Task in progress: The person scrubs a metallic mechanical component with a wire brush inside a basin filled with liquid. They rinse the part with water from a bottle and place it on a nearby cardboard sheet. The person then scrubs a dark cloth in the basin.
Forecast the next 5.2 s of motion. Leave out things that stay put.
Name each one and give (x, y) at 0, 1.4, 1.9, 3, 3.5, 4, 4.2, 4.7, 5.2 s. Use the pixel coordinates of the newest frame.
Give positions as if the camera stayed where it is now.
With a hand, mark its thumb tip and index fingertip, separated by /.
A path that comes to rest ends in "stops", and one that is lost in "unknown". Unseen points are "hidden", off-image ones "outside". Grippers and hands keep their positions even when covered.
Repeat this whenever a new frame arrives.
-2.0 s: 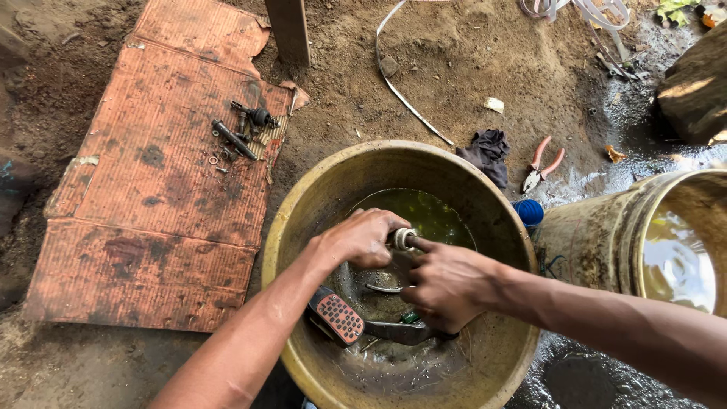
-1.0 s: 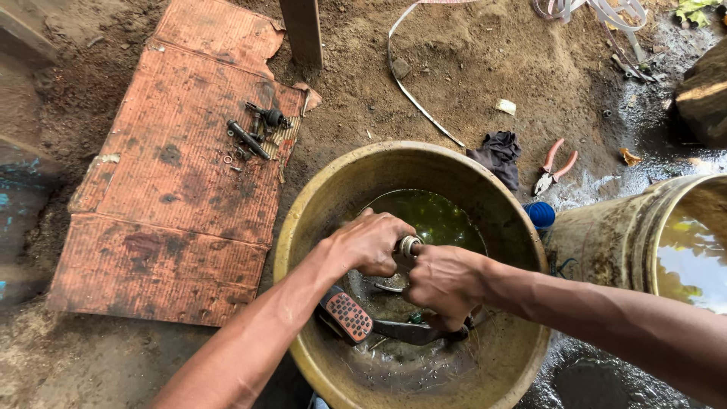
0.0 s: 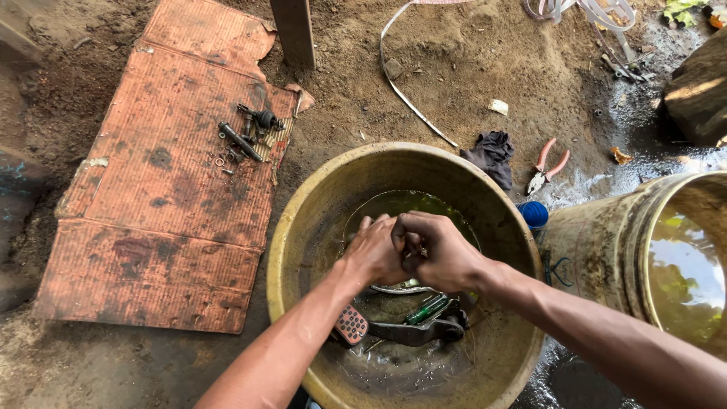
silver metal cylinder housing: (400, 252) (411, 248) (407, 233) (405, 218) (412, 223) (426, 229) (438, 236) stops
left hand: (413, 260)/(410, 249) (389, 265)/(421, 251) (418, 264)/(415, 228) (415, 241)/(409, 221) (422, 243)/(420, 227) (430, 247)/(426, 238) (436, 257)/(427, 226) (447, 251)/(431, 237) (444, 244)/(441, 237)
right hand: (414, 254)/(404, 246) (433, 263)/(425, 253) (439, 249)/(426, 240) (440, 215)/(425, 196) (430, 224)/(414, 217) (436, 224)/(438, 210) (453, 230)/(454, 209) (447, 233)/(463, 242) (450, 228)/(419, 221)

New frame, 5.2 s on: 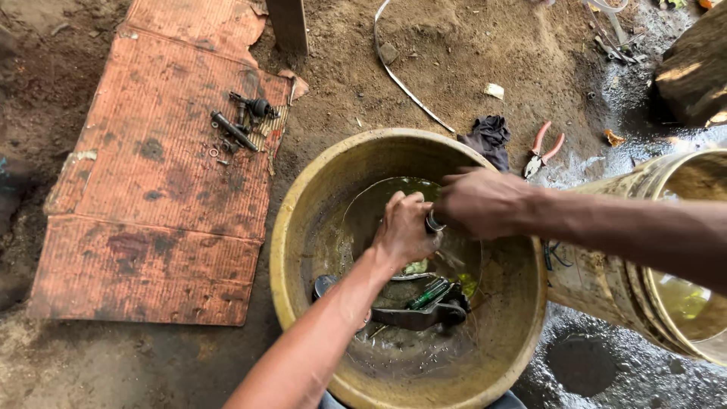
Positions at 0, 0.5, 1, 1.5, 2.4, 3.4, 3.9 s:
silver metal cylinder housing: (432, 222) (433, 231) (435, 231) (435, 230) (430, 229) (418, 217) (419, 224)
small dark scrubbing piece: hidden hidden hidden hidden hidden (451, 210) (426, 220)
left hand: (442, 233)/(438, 226) (449, 243)/(432, 235) (450, 244)/(435, 225) (443, 240)/(436, 231) (438, 248)/(433, 230) (425, 234)/(418, 221) (429, 235)/(417, 234)
right hand: (449, 216)/(418, 210) (452, 240)/(446, 223) (454, 219)/(466, 235) (449, 227)/(467, 231) (448, 224)/(458, 227) (464, 218)/(457, 203) (435, 227)/(429, 216)

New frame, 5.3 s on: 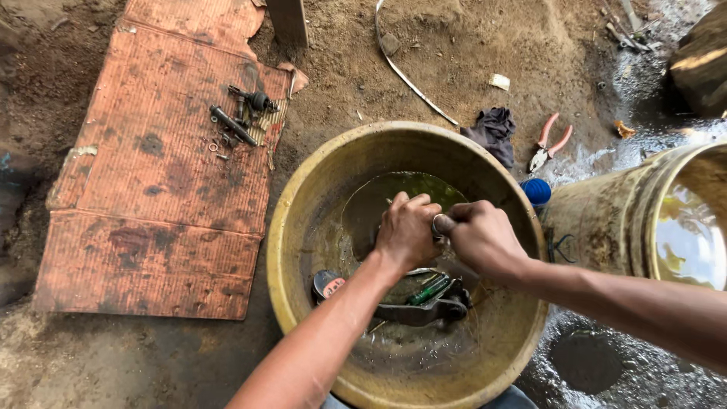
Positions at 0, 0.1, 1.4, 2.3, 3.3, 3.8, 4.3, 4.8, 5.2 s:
silver metal cylinder housing: (437, 226) (432, 230) (414, 203) (373, 203) (414, 220) (398, 201) (401, 203) (409, 221) (400, 223)
small dark scrubbing piece: hidden hidden hidden hidden hidden (452, 222) (436, 220) (416, 217) hidden
left hand: (435, 238)/(431, 224) (432, 247)/(432, 235) (403, 210)/(399, 198) (408, 185)/(398, 180) (404, 229)/(395, 218) (407, 217)/(399, 217) (405, 217)/(395, 216) (411, 234)/(388, 226) (388, 235)/(382, 225)
right hand: (443, 223)/(452, 217) (447, 244)/(438, 230) (440, 203)/(431, 205) (434, 203)/(432, 207) (436, 220)/(432, 222) (454, 225)/(455, 215) (452, 234)/(450, 224) (423, 224)/(420, 214) (414, 228)/(424, 217)

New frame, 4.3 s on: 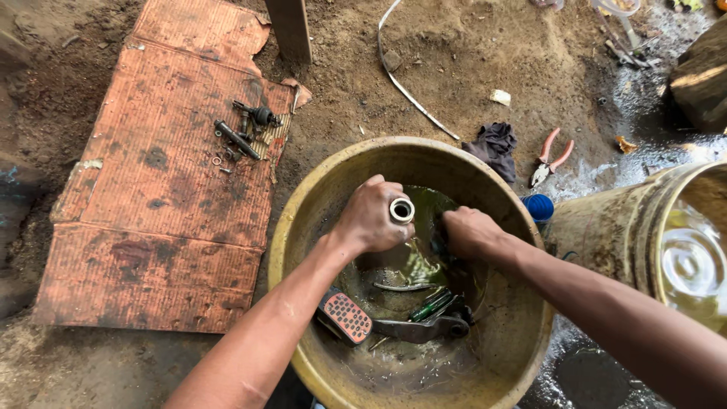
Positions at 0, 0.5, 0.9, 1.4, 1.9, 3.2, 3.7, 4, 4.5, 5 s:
silver metal cylinder housing: (401, 211) (409, 229) (400, 231) (393, 224) (354, 219) (353, 218) (363, 217) (352, 216) (364, 217) (397, 226)
small dark scrubbing piece: (436, 228) (416, 226) hidden hidden hidden hidden hidden hidden hidden hidden
left hand: (405, 225)/(395, 224) (412, 242)/(388, 235) (388, 243)/(382, 234) (387, 233)/(377, 230) (384, 217)/(378, 223) (387, 222)/(378, 222) (382, 236)/(378, 227) (396, 207)/(388, 209) (391, 224)/(382, 219) (378, 237)/(374, 229)
right hand: (453, 241)/(451, 231) (423, 233)/(420, 223) (414, 236)/(425, 226) (406, 240)/(408, 224) (403, 239)/(412, 228) (403, 225)/(407, 225) (418, 238)/(423, 228) (409, 226)/(413, 233) (403, 220)/(409, 217) (418, 238)/(414, 223)

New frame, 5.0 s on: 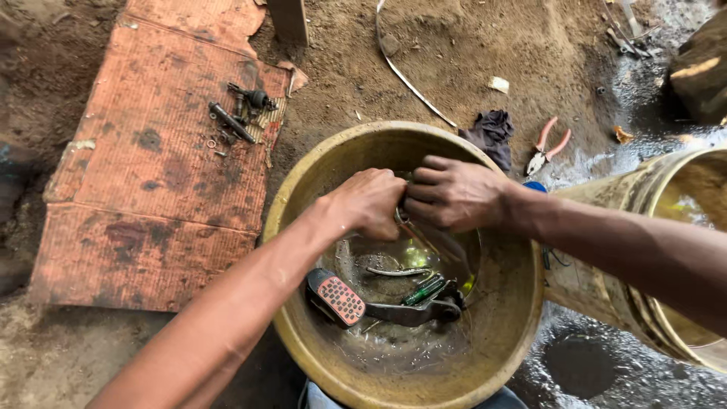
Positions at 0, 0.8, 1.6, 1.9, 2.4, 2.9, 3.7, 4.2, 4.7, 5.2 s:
silver metal cylinder housing: (400, 214) (405, 224) (354, 211) (375, 220) (363, 206) (381, 206) (376, 205) (413, 212) (402, 204) (402, 207)
left hand: (381, 224)/(377, 216) (387, 232)/(383, 222) (394, 221)/(384, 219) (394, 230)/(376, 227) (387, 220)/(382, 211) (397, 220)/(390, 212) (396, 226)/(395, 212) (395, 220)/(393, 213) (408, 217)/(400, 210) (412, 219)/(407, 215)
right hand: (420, 224)/(417, 210) (417, 238)/(423, 220) (402, 219)/(411, 225) (404, 236)/(416, 225) (406, 223)/(411, 218) (418, 217)/(427, 237) (419, 216)/(430, 237) (415, 208)/(423, 214) (470, 187)/(474, 194) (437, 227)/(441, 210)

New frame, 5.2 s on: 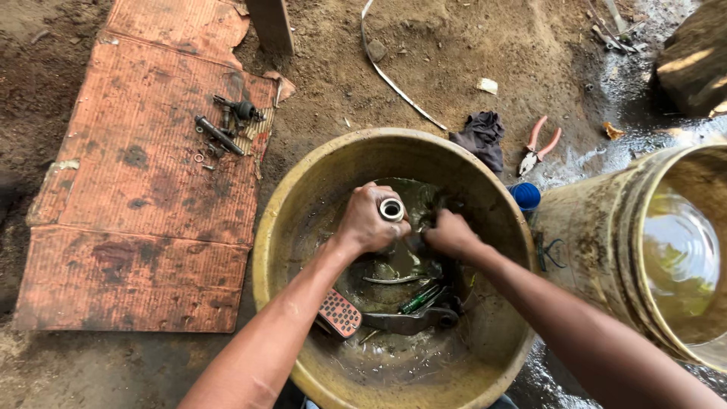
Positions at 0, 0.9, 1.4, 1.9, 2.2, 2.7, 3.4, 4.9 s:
silver metal cylinder housing: (391, 210) (407, 212) (383, 214) (386, 239) (382, 231) (389, 236) (389, 227) (400, 224)
small dark scrubbing piece: (439, 192) (413, 204) (432, 224) (380, 209) (395, 204) hidden hidden hidden
left hand: (401, 222)/(396, 219) (412, 229)/(420, 215) (378, 175)/(389, 180) (375, 172)/(409, 193) (370, 168)/(411, 200) (383, 178)/(403, 200) (387, 181)/(414, 193) (385, 179)/(418, 199)
right hand: (426, 229)/(430, 211) (434, 199)/(413, 199) (429, 230)/(424, 219) (389, 211)/(390, 201) (405, 207)/(405, 203) (403, 205)/(415, 202) (440, 195)/(446, 192) (408, 217)/(402, 210)

